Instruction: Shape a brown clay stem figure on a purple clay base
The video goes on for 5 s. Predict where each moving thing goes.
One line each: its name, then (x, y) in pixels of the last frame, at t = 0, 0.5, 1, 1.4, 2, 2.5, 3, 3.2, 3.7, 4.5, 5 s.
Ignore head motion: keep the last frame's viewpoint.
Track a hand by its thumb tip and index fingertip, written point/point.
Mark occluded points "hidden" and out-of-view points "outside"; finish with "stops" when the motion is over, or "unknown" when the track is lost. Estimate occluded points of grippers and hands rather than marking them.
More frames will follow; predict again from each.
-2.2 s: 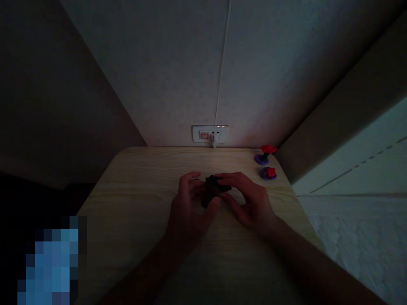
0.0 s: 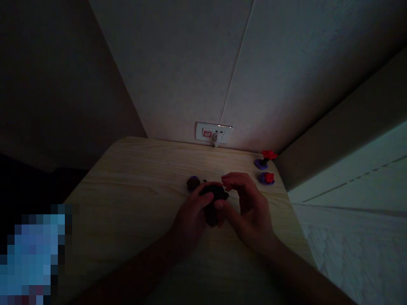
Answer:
brown clay stem figure: (213, 203) (211, 203) (212, 205) (212, 207) (211, 207) (207, 201) (208, 208) (207, 210) (208, 209) (206, 207) (203, 211)
left hand: (215, 192)/(220, 187) (213, 190)/(218, 185) (215, 191)/(220, 187) (216, 189)/(220, 195) (214, 191)/(220, 189) (212, 189)/(214, 186) (214, 191)/(218, 192) (214, 190)/(214, 194) (214, 194)/(217, 193) (204, 187)/(215, 191) (206, 191)/(214, 190)
right hand: (220, 200)/(224, 185) (225, 196)/(223, 196) (223, 196)/(222, 196) (222, 203)/(216, 201) (218, 201)/(219, 200) (223, 202)/(216, 194) (222, 208)/(210, 202) (220, 212)/(206, 203) (222, 208)/(212, 202) (217, 206)/(217, 205) (216, 206)/(211, 200)

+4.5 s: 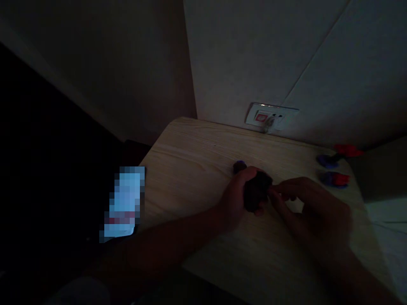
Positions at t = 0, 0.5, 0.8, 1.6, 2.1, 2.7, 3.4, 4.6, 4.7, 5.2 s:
brown clay stem figure: (256, 191) (253, 194) (253, 193) (257, 198) (246, 189) (247, 190) (249, 186) (249, 184) (250, 185) (251, 196)
tiny dark clay piece: (256, 166) (256, 166) (256, 166) (256, 166) (256, 166) (269, 184) hidden hidden hidden hidden
left hand: (258, 170)/(266, 178) (258, 175)/(265, 177) (258, 174)/(260, 182) (262, 178)/(261, 190) (253, 170)/(254, 177) (254, 169)/(254, 177) (251, 172)/(252, 178) (250, 170)/(251, 177) (251, 170)/(251, 177) (251, 170)/(257, 185)
right hand: (269, 193)/(270, 192) (269, 192)/(265, 185) (269, 198)/(261, 189) (261, 197)/(258, 205) (268, 169)/(263, 163) (272, 182)/(269, 185) (250, 200)/(243, 189) (250, 205)/(245, 190) (255, 207)/(251, 188) (249, 206)/(253, 173)

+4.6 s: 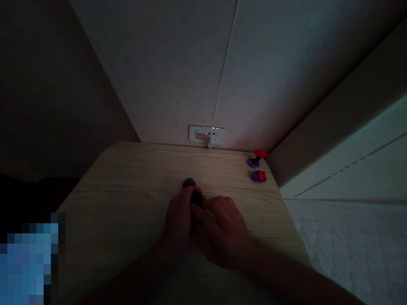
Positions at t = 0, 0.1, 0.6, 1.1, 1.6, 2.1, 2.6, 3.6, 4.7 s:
brown clay stem figure: (196, 202) (197, 203) (200, 214) (198, 217) (199, 216) (199, 217) (203, 210) (222, 196) (214, 199)
left hand: (196, 188)/(199, 193) (197, 187)/(199, 193) (198, 186)/(206, 199) (198, 188)/(207, 205) (199, 182)/(205, 207) (200, 184)/(205, 205) (196, 183)/(208, 195) (211, 188)/(212, 182) (208, 190)/(214, 194)
right hand: (198, 224)/(192, 210) (202, 224)/(194, 208) (198, 225)/(195, 192) (199, 221)/(192, 207) (197, 220)/(190, 207) (196, 219)/(192, 218) (201, 224)/(199, 194) (227, 196)/(223, 176) (215, 205)/(210, 186)

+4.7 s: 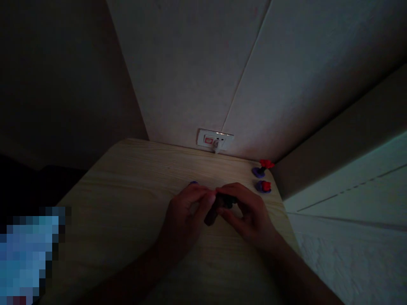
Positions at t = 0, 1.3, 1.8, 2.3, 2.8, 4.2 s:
brown clay stem figure: (219, 206) (223, 207) (221, 205) (222, 205) (231, 190) (235, 192)
purple clay base with brown lump: (193, 184) (193, 184) (193, 184) (193, 184) (192, 189) (217, 198)
left hand: (214, 195)/(219, 200) (223, 213)/(230, 192) (218, 210)/(225, 204) (221, 214)/(230, 209) (192, 186)/(191, 178) (225, 206)/(220, 192)
right hand: (219, 212)/(216, 192) (226, 188)/(217, 195) (227, 187)/(220, 197) (226, 190)/(222, 202) (237, 174)/(231, 184) (240, 179)/(237, 182)

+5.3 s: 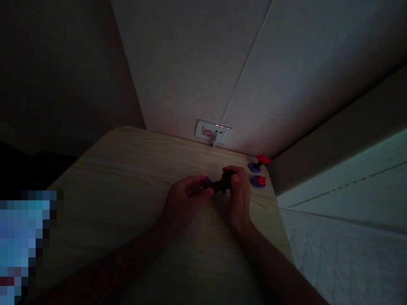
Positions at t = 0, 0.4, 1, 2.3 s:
brown clay stem figure: (220, 180) (217, 179) (214, 180) (212, 185)
purple clay base with brown lump: (205, 185) (196, 180) (194, 178) (193, 180)
left hand: (214, 190)/(210, 180) (204, 183)/(200, 172) (196, 181)/(195, 174) (197, 184)/(197, 172)

